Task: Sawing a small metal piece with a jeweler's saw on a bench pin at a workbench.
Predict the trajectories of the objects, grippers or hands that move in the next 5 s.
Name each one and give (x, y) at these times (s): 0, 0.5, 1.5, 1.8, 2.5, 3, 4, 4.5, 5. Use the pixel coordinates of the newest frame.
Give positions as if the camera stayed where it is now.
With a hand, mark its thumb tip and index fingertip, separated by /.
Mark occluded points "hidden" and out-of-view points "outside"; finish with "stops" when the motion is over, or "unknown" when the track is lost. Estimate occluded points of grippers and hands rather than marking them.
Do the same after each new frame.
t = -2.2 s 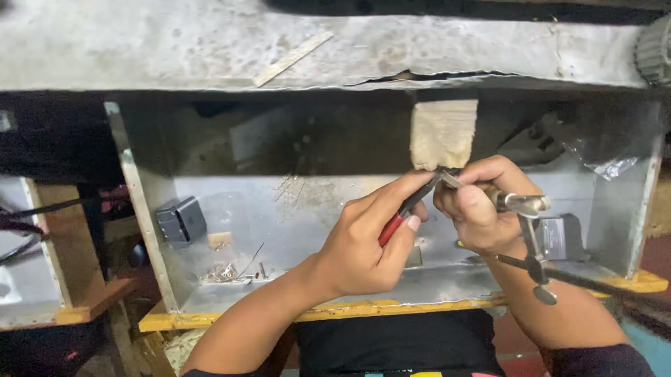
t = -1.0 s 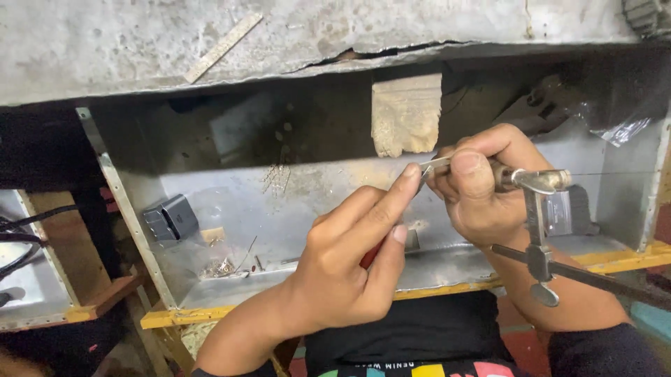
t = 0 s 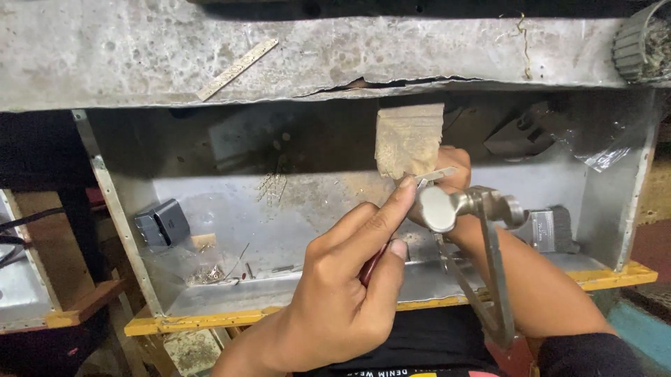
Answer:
jeweler's saw: (488, 236) (500, 239) (499, 249) (479, 242) (471, 240) (456, 213) (502, 262) (458, 207) (503, 258)
right hand: (404, 180)/(440, 191) (396, 166)/(428, 185) (402, 176)/(422, 188) (445, 163)/(437, 170) (458, 163)/(448, 168) (454, 175)/(450, 178) (435, 170)/(429, 173) (439, 165)/(434, 167) (440, 172)/(428, 173)

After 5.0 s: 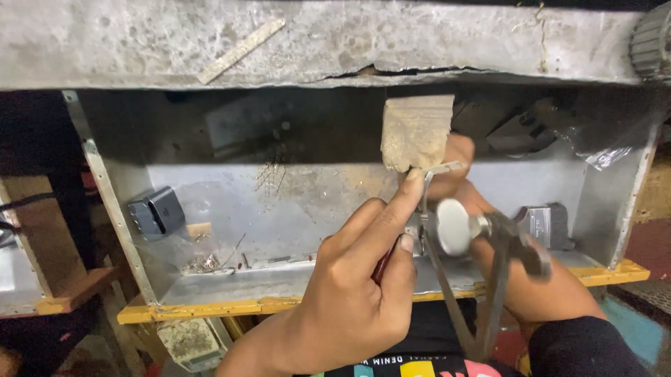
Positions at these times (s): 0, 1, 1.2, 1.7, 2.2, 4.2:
jeweler's saw: (500, 251) (510, 246) (463, 202) (495, 230) (475, 213) (513, 242)
red-handled pliers: (388, 256) (390, 256) (388, 255) (390, 253) (396, 249) (400, 248)
small metal piece: (447, 168) (447, 165) (451, 165) (450, 164) (451, 164) (458, 159)
left hand: (402, 238)/(414, 174) (403, 235)/(417, 173) (405, 240)/(419, 177) (405, 238)/(418, 176) (410, 238)/(423, 174) (417, 228)/(431, 156)
right hand: (440, 163)/(428, 164) (434, 157)/(420, 143) (416, 156)/(431, 160) (453, 155)/(472, 151) (448, 143)/(436, 128) (447, 151)/(448, 145)

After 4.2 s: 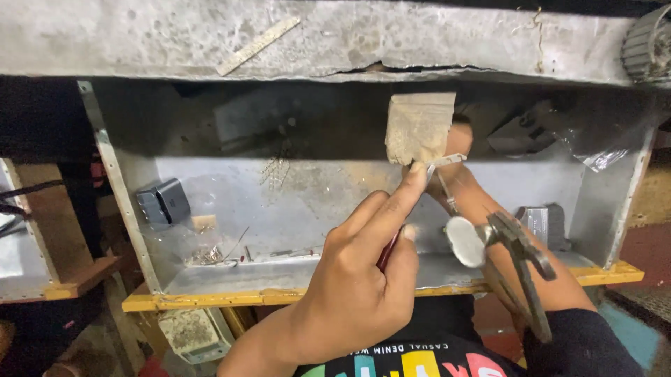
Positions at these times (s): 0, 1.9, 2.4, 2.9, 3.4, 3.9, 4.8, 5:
jeweler's saw: (511, 246) (508, 222) (510, 238) (456, 245) (481, 241) (452, 206) (451, 194) (459, 205)
red-handled pliers: (391, 245) (398, 232) (395, 231) (357, 227) (348, 223) (343, 223) stops
small metal piece: (449, 160) (455, 153) (451, 152) (407, 168) (399, 160) (396, 161) stops
left hand: (408, 226)/(423, 157) (415, 220)/(430, 150) (409, 217)/(423, 148) (369, 230)/(377, 171) (359, 221)/(373, 160) (355, 221)/(372, 157) (349, 226)/(369, 159) (349, 227)/(370, 159)
right hand: (448, 153)/(449, 148) (455, 151)/(470, 141) (439, 148)/(453, 138) (364, 132)/(399, 155) (366, 130)/(402, 152) (366, 144)/(403, 151) (367, 138)/(402, 148) (355, 136)/(405, 147)

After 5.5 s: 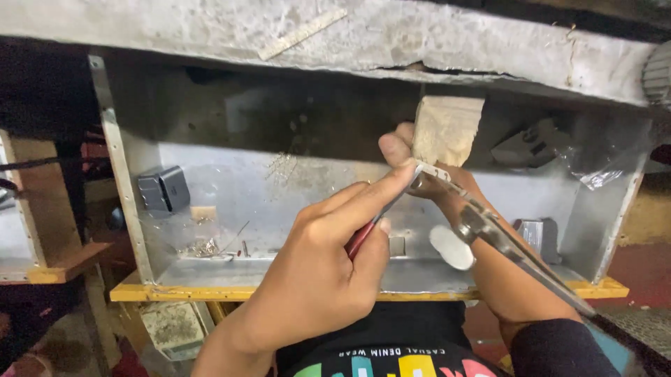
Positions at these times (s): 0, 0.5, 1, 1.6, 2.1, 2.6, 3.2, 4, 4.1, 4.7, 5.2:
jeweler's saw: (503, 243) (469, 207) (486, 221) (496, 223) (466, 199) (458, 193) (439, 187) (458, 219) (459, 207) (446, 203) (440, 191)
right hand: (381, 144)/(417, 157) (389, 152)/(410, 147) (383, 143)/(420, 155) (384, 143)/(414, 154) (422, 162)/(415, 155) (393, 175)/(395, 152) (398, 153)/(394, 163) (384, 159)/(401, 173) (384, 162)/(399, 177) (422, 157)/(410, 144) (456, 134)/(438, 121)

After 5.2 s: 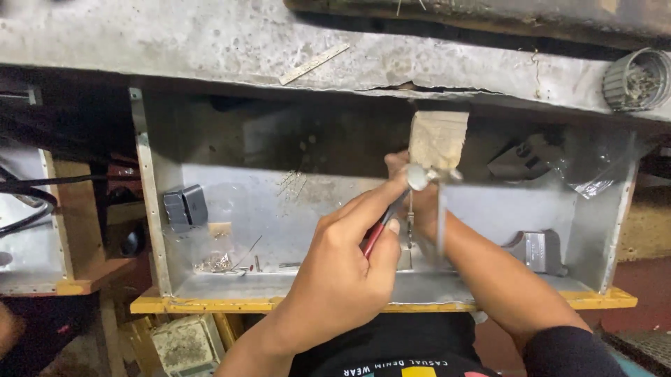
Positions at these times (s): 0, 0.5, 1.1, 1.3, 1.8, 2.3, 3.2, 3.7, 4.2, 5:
jeweler's saw: (441, 204) (446, 196) (469, 186) (430, 199) (438, 196) (495, 200) (478, 212) (537, 233) (542, 237) (562, 216)
red-handled pliers: (381, 225) (379, 227) (380, 226) (383, 227) (384, 231) (331, 251) (414, 234) (408, 216) (404, 211) (408, 225)
small metal piece: hidden hidden (424, 177) hidden hidden hidden (465, 169) (462, 161) stops
left hand: (388, 228)/(408, 175) (388, 231)/(407, 175) (390, 231)/(406, 178) (391, 232)/(412, 176) (397, 237)/(412, 181) (337, 263)/(347, 207) (420, 231)/(445, 179) (419, 218)/(443, 166) (411, 215)/(443, 171) (417, 221)/(446, 171)
right hand: (453, 150)/(436, 139) (427, 179)/(403, 161) (414, 162)/(419, 171) (390, 169)/(405, 176) (382, 162)/(402, 171) (407, 176)/(431, 200) (423, 167)/(442, 173) (422, 189)/(429, 181) (425, 181)/(440, 185) (476, 163)/(475, 172)

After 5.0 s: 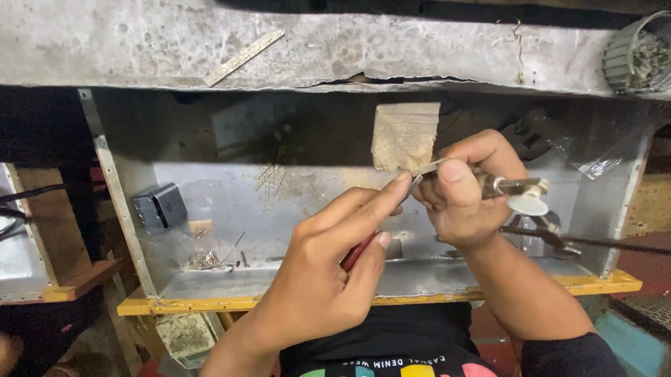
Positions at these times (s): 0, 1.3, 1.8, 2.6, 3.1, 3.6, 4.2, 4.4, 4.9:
jeweler's saw: (545, 225) (489, 230) (500, 245) (503, 241) (489, 214) (500, 243) (492, 215) (540, 218) (609, 192)
right hand: (448, 163)/(450, 171) (403, 173)/(424, 180) (401, 174)/(417, 178) (406, 192)/(414, 193) (406, 192)/(412, 193) (397, 178)/(400, 179) (402, 174)/(401, 174) (450, 159)/(449, 188) (513, 140)/(507, 192)

